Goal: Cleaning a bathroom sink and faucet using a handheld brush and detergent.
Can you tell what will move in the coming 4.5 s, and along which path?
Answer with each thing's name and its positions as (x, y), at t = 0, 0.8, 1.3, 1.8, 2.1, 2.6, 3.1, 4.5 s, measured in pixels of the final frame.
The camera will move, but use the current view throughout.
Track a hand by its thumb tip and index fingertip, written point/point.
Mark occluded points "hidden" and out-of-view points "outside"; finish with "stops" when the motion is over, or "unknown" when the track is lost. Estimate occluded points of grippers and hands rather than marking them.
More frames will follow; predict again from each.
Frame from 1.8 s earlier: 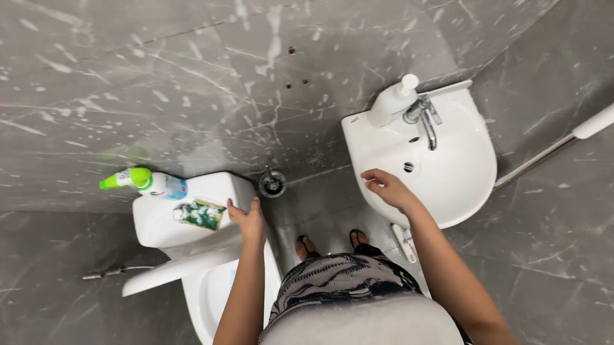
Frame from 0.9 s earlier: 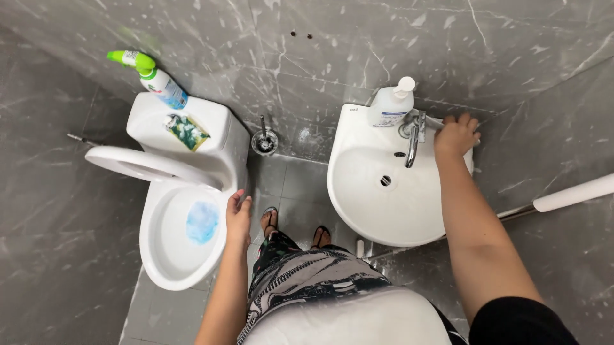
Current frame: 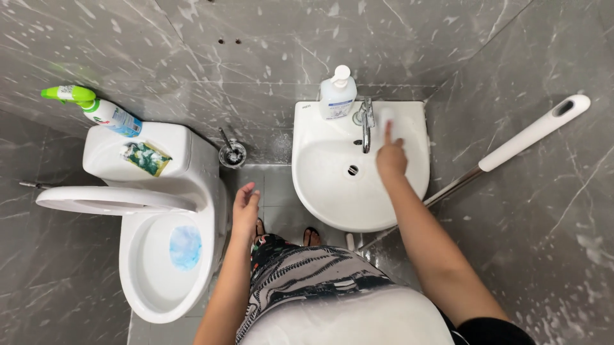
white handheld scrub brush: (386, 129) (386, 120) (377, 114) (387, 106) (385, 110) (330, 160) (314, 94) (331, 96)
white pump soap bottle: (338, 95) (338, 95) (340, 84) (311, 102) (318, 106) (264, 107) (230, 102) (209, 100)
left hand: (257, 190)/(252, 183) (308, 133)/(298, 110) (339, 105)/(333, 70) (314, 116)/(309, 87) (317, 124)/(315, 91) (270, 114)/(259, 94) (232, 107)/(221, 87) (210, 107)/(202, 84)
right hand: (394, 146)/(405, 117) (380, 143)/(389, 117) (373, 138)/(382, 115) (384, 136)/(393, 113) (381, 141)/(386, 118) (337, 187)/(353, 160) (316, 105)/(316, 104) (339, 102)/(329, 101)

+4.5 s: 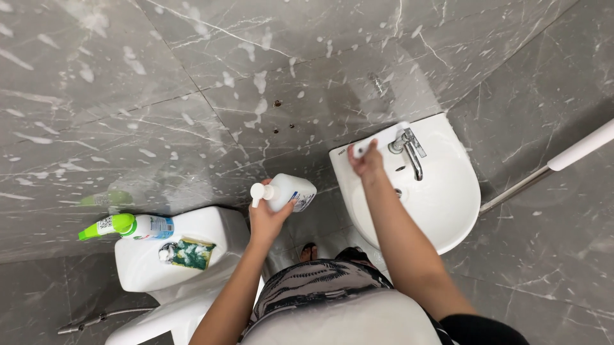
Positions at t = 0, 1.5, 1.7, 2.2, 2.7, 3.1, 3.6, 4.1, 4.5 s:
white handheld scrub brush: (378, 140) (366, 169) (388, 168) (371, 177) (392, 181) (373, 205) (392, 174) (385, 166) (395, 168)
white pump soap bottle: (288, 194) (279, 199) (279, 201) (281, 203) (282, 206) (281, 205) (295, 199) (307, 190) (326, 179)
left hand: (294, 201)/(274, 181) (284, 207)/(263, 190) (285, 210)/(264, 192) (285, 210)/(267, 192) (286, 214)/(266, 195) (284, 213)/(263, 194) (297, 209)/(275, 188) (311, 201)/(293, 178) (330, 189)/(309, 166)
right hand: (374, 138)/(362, 139) (372, 161)/(370, 165) (379, 169)/(379, 171) (366, 177)/(368, 180) (384, 178)/(386, 181) (370, 203)/(372, 203) (383, 177)/(393, 178) (382, 178)/(393, 172) (396, 179)/(406, 172)

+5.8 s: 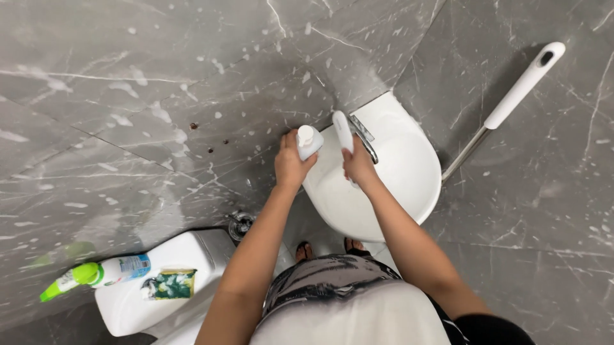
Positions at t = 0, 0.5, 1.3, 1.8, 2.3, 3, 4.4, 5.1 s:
white handheld scrub brush: (345, 140) (354, 152) (350, 183) (351, 148) (351, 144) (365, 141) (356, 173) (349, 165)
right hand: (345, 154)/(349, 142) (351, 162)/(356, 148) (350, 198)/(356, 182) (346, 153)/(347, 146) (350, 158)/(351, 150) (363, 141)/(361, 139) (354, 185)/(358, 182) (348, 175)/(352, 173)

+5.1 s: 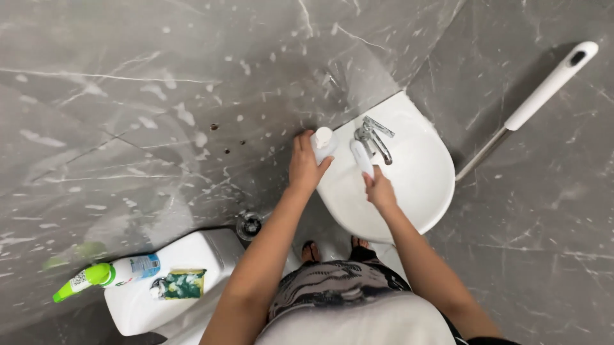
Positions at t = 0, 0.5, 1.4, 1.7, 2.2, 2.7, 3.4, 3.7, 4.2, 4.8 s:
white handheld scrub brush: (364, 163) (413, 154) (406, 123) (413, 117) (402, 123) (431, 111) (420, 107) (438, 129) (417, 120) (404, 140)
white pump soap bottle: (323, 144) (321, 145) (321, 145) (334, 130) (350, 120) stops
left hand: (332, 160)/(312, 132) (376, 146)/(387, 131) (341, 177)/(319, 171) (348, 146)/(327, 135) (356, 149)/(328, 137) (353, 167)/(327, 157) (359, 182)/(336, 174) (359, 181)/(336, 174) (361, 185)/(341, 178) (357, 188)/(338, 180)
right hand: (362, 173)/(366, 170) (411, 147)/(404, 150) (404, 117)/(401, 125) (409, 125)/(411, 107) (402, 142)/(406, 109) (425, 130)/(440, 100) (416, 123)/(427, 94) (433, 147)/(447, 120) (415, 136)/(422, 106) (412, 153)/(412, 122)

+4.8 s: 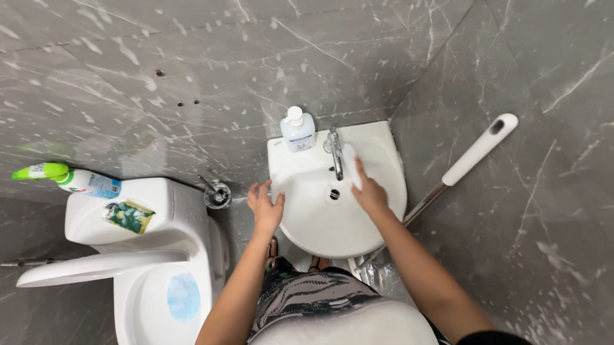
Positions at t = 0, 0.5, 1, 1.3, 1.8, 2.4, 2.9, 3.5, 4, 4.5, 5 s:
white handheld scrub brush: (352, 169) (357, 171) (280, 188) (266, 179) (263, 165) (254, 150) (297, 208) (336, 179) (319, 183) (312, 182) (340, 180)
left hand: (282, 194)/(269, 181) (256, 194)/(244, 180) (220, 199)/(212, 186) (205, 207)/(200, 195) (200, 206)/(196, 195) (195, 212)/(191, 203) (196, 218)/(192, 209) (185, 221)/(182, 212) (200, 211)/(196, 202) (210, 195)/(207, 186) (207, 196)/(204, 187)
right hand: (356, 185)/(364, 154) (343, 187)/(363, 164) (288, 207)/(293, 176) (266, 196)/(272, 167) (273, 181)/(263, 155) (276, 153)/(251, 140) (293, 203)/(299, 200) (337, 168)/(328, 169) (315, 175)/(327, 177) (316, 178)/(338, 182) (333, 179)/(356, 184)

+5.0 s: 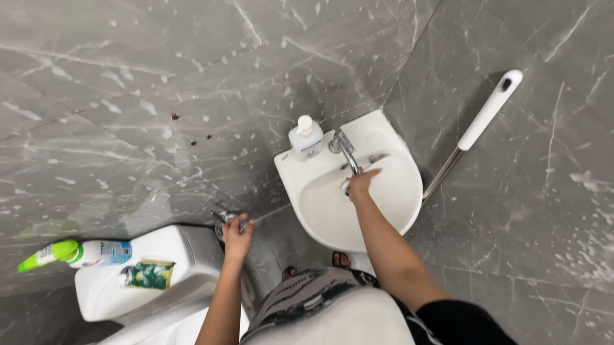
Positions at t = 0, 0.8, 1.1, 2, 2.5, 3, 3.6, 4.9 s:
white handheld scrub brush: (364, 171) (354, 172) (322, 190) (324, 201) (339, 194) (376, 183) (348, 196) (337, 197)
left hand: (252, 222)/(245, 215) (250, 225)/(244, 218) (251, 226)/(244, 218) (255, 230)/(249, 223) (265, 235)/(259, 226) (267, 241)/(260, 234) (290, 230)/(283, 224) (313, 211)/(309, 175)
right hand: (358, 172)/(379, 171) (345, 168)/(351, 171) (318, 181)/(321, 183) (319, 200)/(327, 200) (345, 207)/(350, 185) (371, 194)/(369, 174) (354, 208)/(356, 187) (343, 211)/(347, 191)

